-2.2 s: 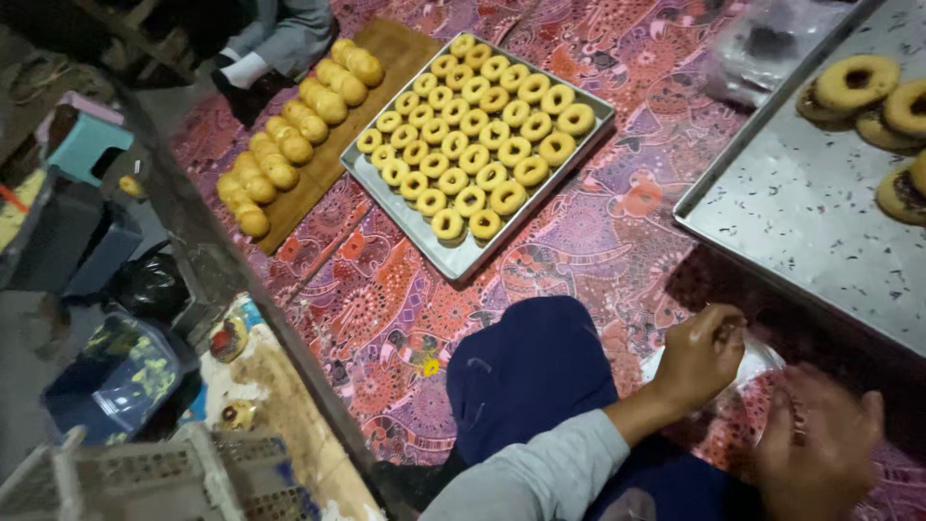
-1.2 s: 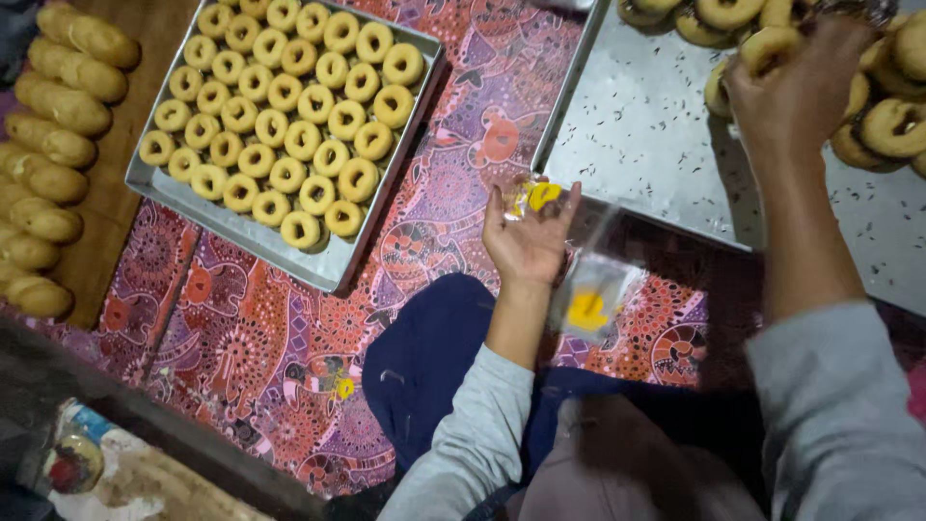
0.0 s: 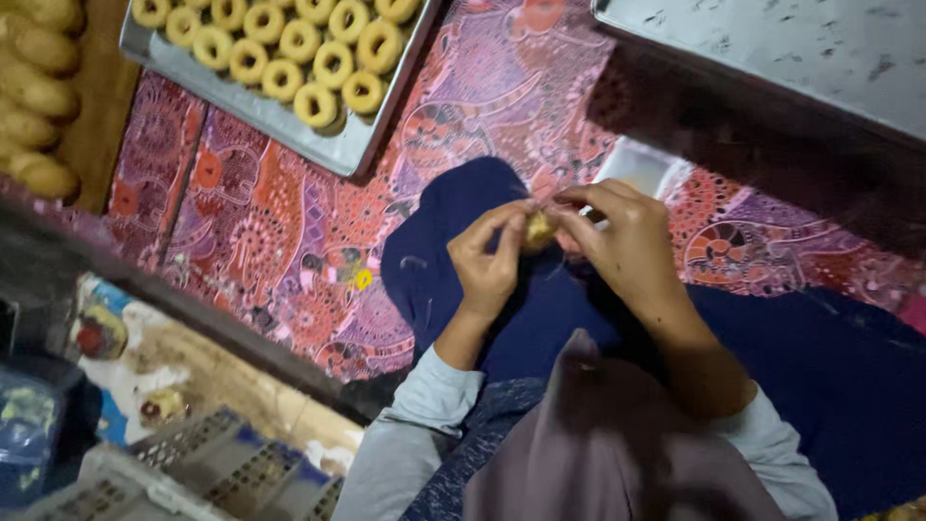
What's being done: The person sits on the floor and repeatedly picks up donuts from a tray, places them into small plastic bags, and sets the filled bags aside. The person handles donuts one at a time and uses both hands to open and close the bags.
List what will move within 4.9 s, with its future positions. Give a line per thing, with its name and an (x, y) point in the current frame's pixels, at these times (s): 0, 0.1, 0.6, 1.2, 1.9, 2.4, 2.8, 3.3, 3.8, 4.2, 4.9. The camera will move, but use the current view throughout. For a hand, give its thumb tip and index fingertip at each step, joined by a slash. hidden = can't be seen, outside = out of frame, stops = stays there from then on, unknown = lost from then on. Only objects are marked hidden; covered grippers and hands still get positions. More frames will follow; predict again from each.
chocolate sprinkle donut: (538, 230) (522, 255) (548, 259) (538, 282) (647, 235) hidden hidden hidden (739, 303) stops
chocolate sprinkle donut: hidden hidden hidden hidden hidden hidden hidden hidden hidden outside (694, 147)
clear plastic bag with yellow logo: (540, 226) (521, 248) (543, 256) (537, 272) (649, 233) hidden hidden hidden (739, 303) stops
clear plastic bag with yellow logo: hidden hidden hidden hidden hidden hidden (719, 192) (730, 179) (664, 161) (638, 123) (668, 121)
left hand: (521, 215)/(526, 206) (501, 210)/(509, 206) (545, 234)/(549, 222) (517, 232)/(530, 227) (618, 231)/(614, 226) (673, 214)/(688, 195) (712, 225)/(724, 194) (709, 207)/(719, 191) (647, 205)/(667, 174) (630, 98)/(616, 80) (583, 82)/(622, 54)
right hand: (568, 213)/(565, 200) (542, 226)/(543, 223) (576, 216)/(570, 184) (573, 247)/(569, 240) (663, 216)/(669, 208) (740, 229)/(762, 217) (722, 210)/(733, 200) (730, 213)/(732, 191) (668, 206)/(674, 175) (781, 70)/(820, 44) (679, 184)/(722, 126)

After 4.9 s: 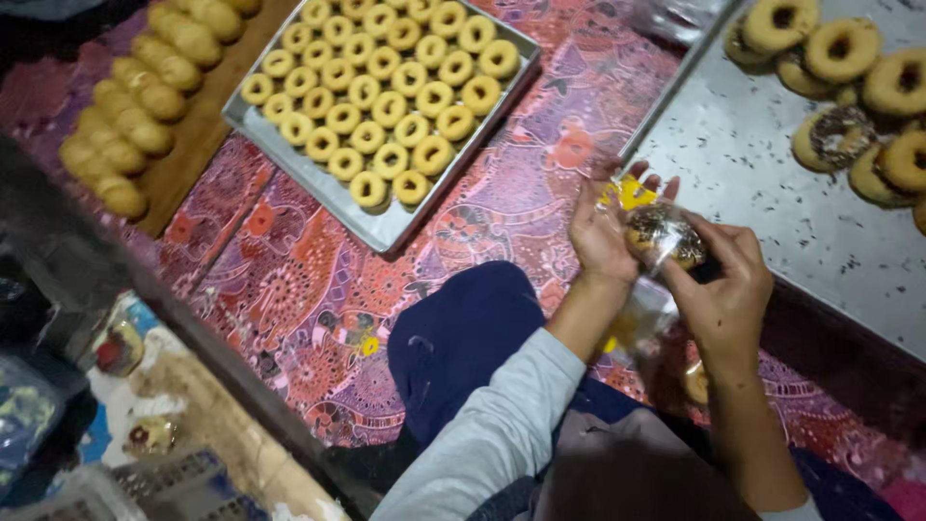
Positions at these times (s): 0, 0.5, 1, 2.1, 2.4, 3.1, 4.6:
chocolate sprinkle donut: (666, 239) (644, 278) (505, 330) (527, 339) (529, 336) (544, 346) (747, 350)
clear plastic bag with yellow logo: (644, 217) (628, 272) (496, 326) (521, 329) (521, 332) (541, 340) (747, 350)
left hand: (574, 181)/(606, 162) (657, 331)/(643, 278) (508, 292)/(512, 292) (525, 305)/(515, 278) (529, 310)/(533, 292) (533, 313)/(537, 310) (655, 295)/(651, 288)
right hand: (655, 268)/(687, 224) (648, 289)/(668, 241) (537, 313)/(540, 309) (554, 326)/(550, 305) (544, 344)/(574, 302) (591, 313)/(569, 300) (676, 308)/(677, 298)

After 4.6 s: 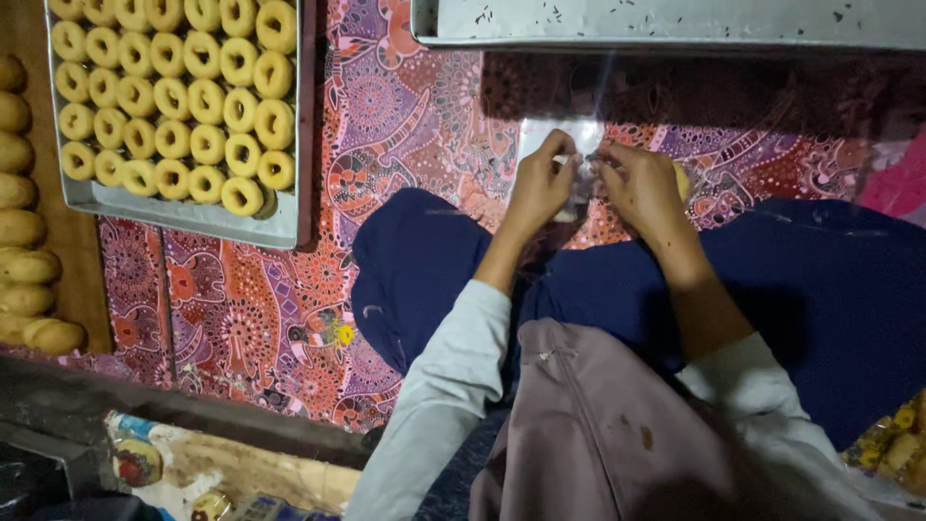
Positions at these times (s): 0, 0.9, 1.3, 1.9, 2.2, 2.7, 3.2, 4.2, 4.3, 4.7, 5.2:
chocolate sprinkle donut: hidden hidden outside (495, 153) (503, 120) (456, 164) (449, 289) (461, 269) (463, 269) (463, 268) (433, 267)
clear plastic bag with yellow logo: (579, 171) (472, 143) (448, 143) (476, 145) (494, 112) (456, 164) (446, 277) (458, 263) (462, 267) (457, 257) (432, 263)
left hand: (574, 162)/(568, 155) (437, 131)/(423, 124) (403, 141)/(423, 125) (397, 139)/(410, 98) (512, 144)/(509, 113) (533, 259)/(496, 212) (418, 239)/(429, 232) (443, 250)/(446, 241) (432, 251)/(437, 244) (401, 254)/(413, 235) (387, 269)/(396, 272)

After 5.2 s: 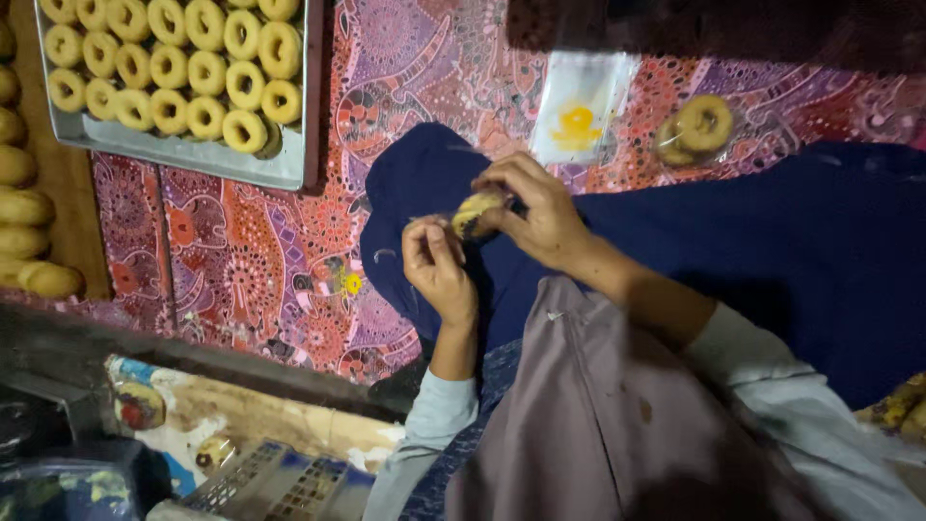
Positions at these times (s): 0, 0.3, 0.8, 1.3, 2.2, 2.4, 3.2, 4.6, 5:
chocolate sprinkle donut: (676, 143) (676, 143) (676, 143) (676, 143) outside hidden hidden hidden hidden
chocolate sprinkle donut: (703, 123) (703, 123) (703, 123) outside outside hidden hidden hidden hidden
chocolate sprinkle donut: (479, 216) (497, 212) (485, 201) (795, 83) outside hidden hidden hidden hidden
clear plastic bag with yellow logo: (673, 145) (673, 145) (673, 145) (673, 145) outside hidden hidden hidden hidden
clear plastic bag with yellow logo: (703, 123) (703, 123) (703, 123) outside outside hidden hidden hidden hidden
clear plastic bag with yellow logo: (479, 211) (491, 198) (476, 188) (781, 87) outside hidden hidden hidden hidden
clear plastic bag with yellow logo: hidden hidden hidden hidden hidden (625, 42) (631, 47) (665, 8) (593, 81)
left hand: (431, 218)/(440, 221) (448, 202)/(459, 204) (442, 210)/(450, 220) (735, 77)/(717, 74) (732, 45)/(707, 13) (633, 18)/outside (640, 20)/(632, 17) (646, 12)/outside (540, 51)/(561, 37)
right hand: (489, 195)/(492, 176) (537, 165)/(525, 166) (518, 188)/(521, 189) (801, 81)/(793, 84) outside outside outside (690, 91)/(684, 66) outside

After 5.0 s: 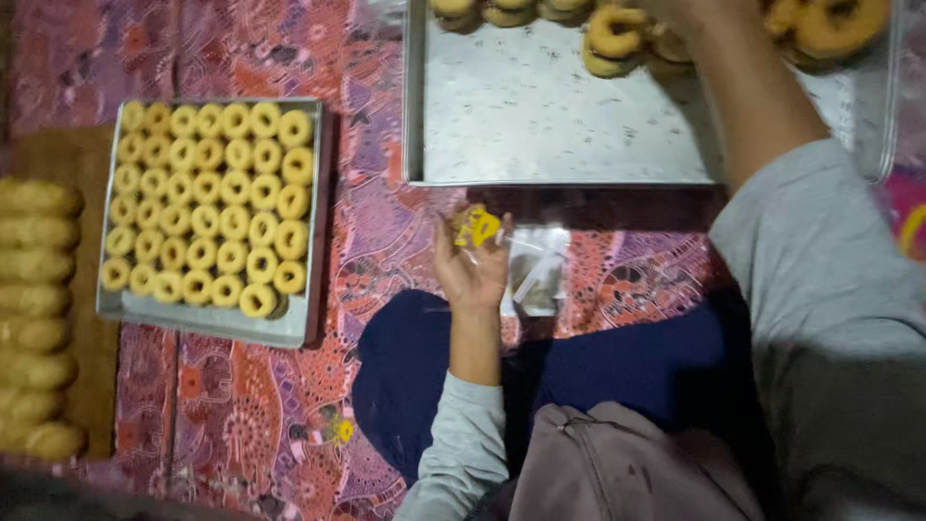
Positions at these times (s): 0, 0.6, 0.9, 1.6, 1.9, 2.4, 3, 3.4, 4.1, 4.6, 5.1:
chocolate sprinkle donut: hidden (494, 241) (485, 223) (428, 274) (424, 335) (398, 355) (391, 347) (419, 333) (432, 326) (389, 310) (515, 265)
clear plastic bag with yellow logo: (485, 236) (469, 230) (463, 218) (426, 274) (423, 327) (397, 337) (389, 344) (420, 331) (430, 314) (389, 304) (515, 265)
left hand: (439, 217)/(455, 207) (432, 220)/(452, 189) (500, 220)/(517, 192) (505, 310)/(455, 267) (456, 318)/(458, 308) (440, 315)/(444, 303) (447, 313)/(446, 299) (448, 320)/(453, 311) (420, 310)/(432, 299) (400, 322)/(411, 329) (500, 277)/(492, 281)
right hand: (559, 74)/(565, 45) (526, 267)/(548, 213) (524, 249)/(525, 195) (489, 279)/(483, 233) (477, 309)/(469, 292) (459, 327)/(449, 315) (447, 312)/(428, 295) (482, 270)/(469, 242) (475, 298)/(462, 291) (451, 288)/(460, 289) (541, 243)/(539, 234)

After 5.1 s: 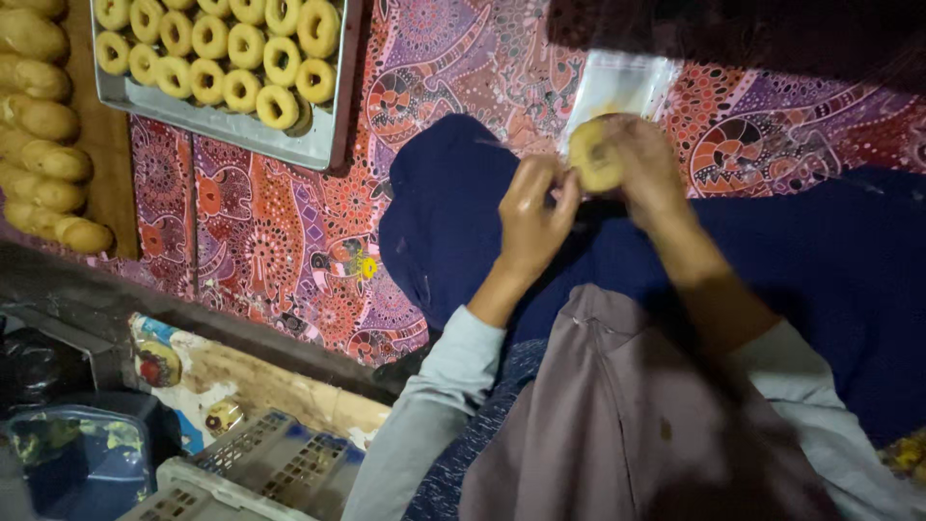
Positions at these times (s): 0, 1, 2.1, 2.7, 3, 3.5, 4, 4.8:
chocolate sprinkle donut: (598, 153) (711, 170) stops
chocolate sprinkle donut: hidden hidden hidden outside (566, 57) (488, 224) (491, 208) (496, 200)
clear plastic bag with yellow logo: (598, 153) (711, 170) stops
clear plastic bag with yellow logo: hidden (622, 85) (559, 20) outside (564, 52) (489, 211) (492, 201) (492, 187)
left hand: (564, 170)/(553, 174) (619, 90)/(605, 51) outside outside (609, 155)/(587, 97) (466, 191)/(473, 192) (469, 197)/(472, 184) (471, 195)/(456, 178)
right hand: (615, 134)/(615, 122) (640, 87)/(640, 72) unknown

